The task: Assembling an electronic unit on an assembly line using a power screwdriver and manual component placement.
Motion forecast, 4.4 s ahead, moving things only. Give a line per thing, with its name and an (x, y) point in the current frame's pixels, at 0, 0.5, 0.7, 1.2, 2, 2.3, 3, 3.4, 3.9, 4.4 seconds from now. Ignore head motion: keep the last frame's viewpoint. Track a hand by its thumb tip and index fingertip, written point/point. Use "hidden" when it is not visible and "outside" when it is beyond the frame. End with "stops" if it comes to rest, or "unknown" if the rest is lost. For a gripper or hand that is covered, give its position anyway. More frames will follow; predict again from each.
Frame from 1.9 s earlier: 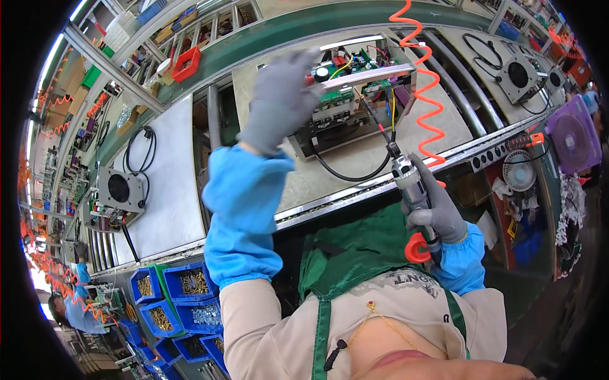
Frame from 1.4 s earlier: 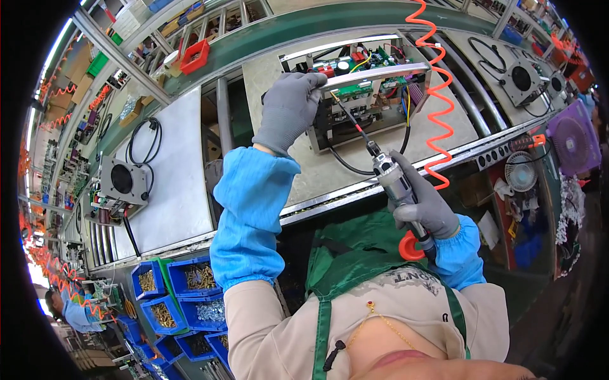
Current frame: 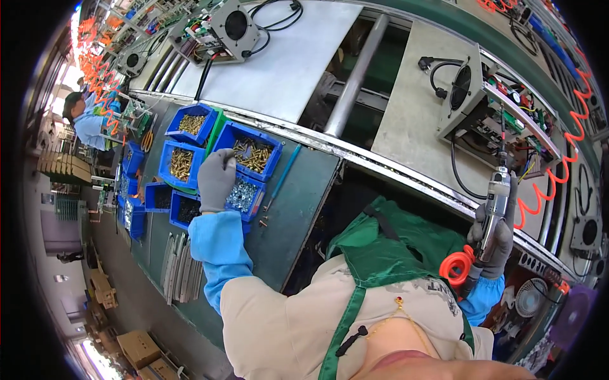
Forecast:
left hand: (229, 161)/(227, 158) (250, 194)/(227, 178) (244, 187)/(225, 177) (231, 180)/(227, 179) (494, 90)/(490, 83) (495, 97)/(491, 93) (495, 99)/(492, 92) (485, 97)/(487, 95) (487, 95)/(486, 91) (486, 91)/(509, 83)
right hand: (502, 224)/(511, 182) (500, 220)/(511, 181) (500, 222)/(510, 182) (500, 224)/(508, 183) (486, 234)/(498, 183) (485, 234)/(497, 185) (488, 232)/(497, 183) (485, 232)/(497, 181) (483, 226)/(499, 178) (482, 221)/(497, 177)

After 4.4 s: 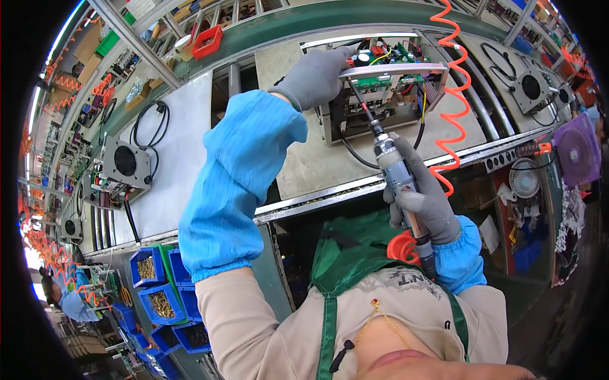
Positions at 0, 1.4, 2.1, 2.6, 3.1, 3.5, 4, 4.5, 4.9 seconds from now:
silver pneumatic screwdriver: (396, 173) (394, 177) (394, 175) (409, 170) (400, 200) (379, 205) (383, 209) (391, 215) (395, 218)
left hand: (335, 75)/(351, 49) (352, 80)/(355, 53) (352, 84)/(361, 57) (372, 99)/(375, 79) (183, 260)/(182, 253) (206, 258)/(206, 253) (203, 257)/(200, 252) (194, 251)/(190, 252) (200, 254)/(196, 254)
right hand: (400, 199)/(394, 143) (388, 204)/(388, 149) (395, 192)/(392, 138) (419, 175)/(415, 134) (410, 226)/(399, 170) (396, 234)/(376, 177) (400, 237)/(379, 181) (408, 243)/(386, 186) (411, 243)/(389, 192)

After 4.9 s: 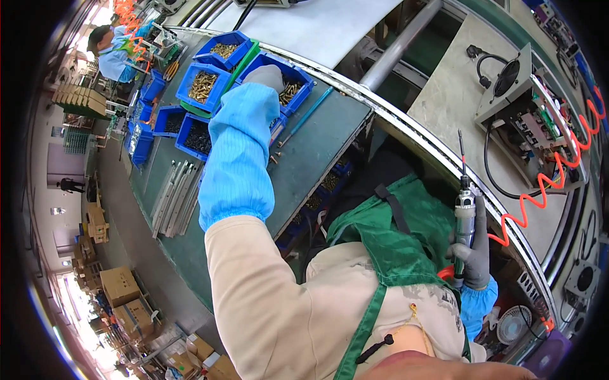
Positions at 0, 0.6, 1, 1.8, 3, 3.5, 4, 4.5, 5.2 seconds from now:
silver pneumatic screwdriver: (464, 218) (458, 222) (457, 223) (459, 220) (465, 211) (464, 214) (482, 218) (486, 223) (480, 224)
brass screw: hidden hidden hidden hidden hidden hidden (470, 116) (489, 129) (478, 124)
left hand: (280, 86)/(275, 84) (275, 78)/(276, 73) (280, 90)/(281, 84) (285, 249)/(287, 245) (264, 97)/(261, 94) (286, 76)/(280, 74) (464, 113)/(469, 114) (487, 116)/(490, 130) (480, 115)/(490, 121)
right hand: (458, 250)/(477, 197) (450, 253)/(470, 200) (450, 252)/(469, 201) (454, 251)/(471, 192) (458, 239)/(482, 189) (449, 244)/(473, 191) (469, 250)/(489, 196) (473, 250)/(495, 200) (476, 259)/(489, 197)

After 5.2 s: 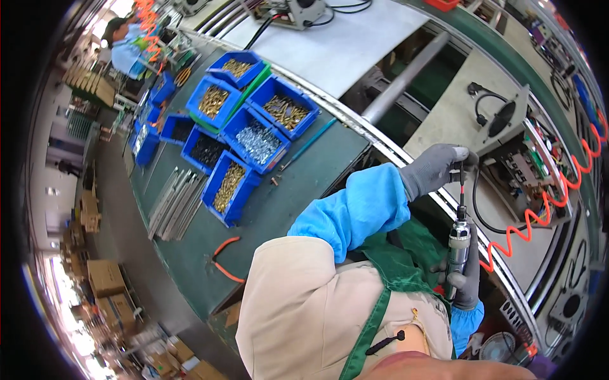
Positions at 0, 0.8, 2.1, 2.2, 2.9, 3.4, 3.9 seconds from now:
silver pneumatic screwdriver: (458, 249) (451, 231) (488, 264) (495, 267) (512, 261) (515, 250) (515, 250)
brass screw: (462, 159) (440, 127) (519, 179) (536, 187) (552, 179) hidden hidden
left hand: (465, 151)/(474, 156) (201, 201)/(196, 198) (249, 103)/(248, 101) (279, 84)/(279, 80) (535, 137)/(539, 137) (544, 164)/(553, 168) (539, 164)/(544, 168)
right hand: (451, 279)/(469, 225) (446, 252)/(465, 204) (467, 286)/(502, 247) (476, 288)/(510, 250) (520, 277)/(519, 241) (520, 265)/(521, 236) (516, 267)/(520, 235)

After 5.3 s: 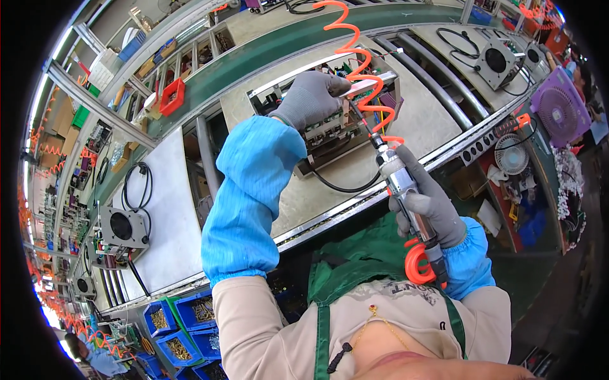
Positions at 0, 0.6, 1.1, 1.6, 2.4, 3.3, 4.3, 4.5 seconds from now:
silver pneumatic screwdriver: (403, 187) (402, 183) (421, 186) (410, 167) (360, 150) (358, 148) (443, 112) (443, 110)
left hand: (341, 102)/(346, 85) (339, 106)/(348, 80) (396, 215)/(386, 193) (404, 230)/(398, 198) (221, 363)/(216, 364) (244, 296)/(237, 294) (333, 169)/(333, 158) (335, 166)/(336, 155)
right hand: (409, 203)/(397, 152) (407, 205)/(396, 152) (455, 210)/(455, 197) (403, 203)/(390, 193) (347, 174)/(327, 153) (353, 176)/(337, 160) (475, 100)/(457, 64) (480, 101)/(457, 56)

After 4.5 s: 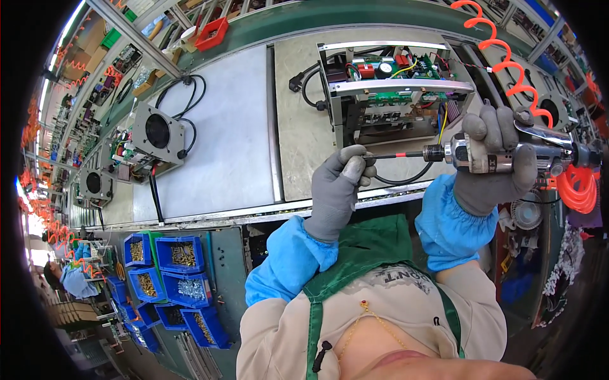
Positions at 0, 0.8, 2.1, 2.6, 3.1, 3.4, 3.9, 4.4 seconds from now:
silver pneumatic screwdriver: (490, 154) (464, 54) (382, 13) (304, 6) (315, 12) (313, 18) (443, 30) (430, 53)
small black screw: (366, 159) (351, 64) (318, 77) (306, 73) hidden hidden hidden hidden
left hand: (356, 160)/(360, 148) (373, 103)/(318, 81) (365, 106)/(320, 76) (357, 106)/(312, 77) (344, 145)/(304, 116) (226, 239)/(219, 237) (222, 211)/(220, 203) (300, 118)/(299, 97)
right hand: (532, 164)/(528, 106) (510, 57)/(486, 7) (388, 0)/outside outside outside outside (504, 18)/outside (489, 28)/outside

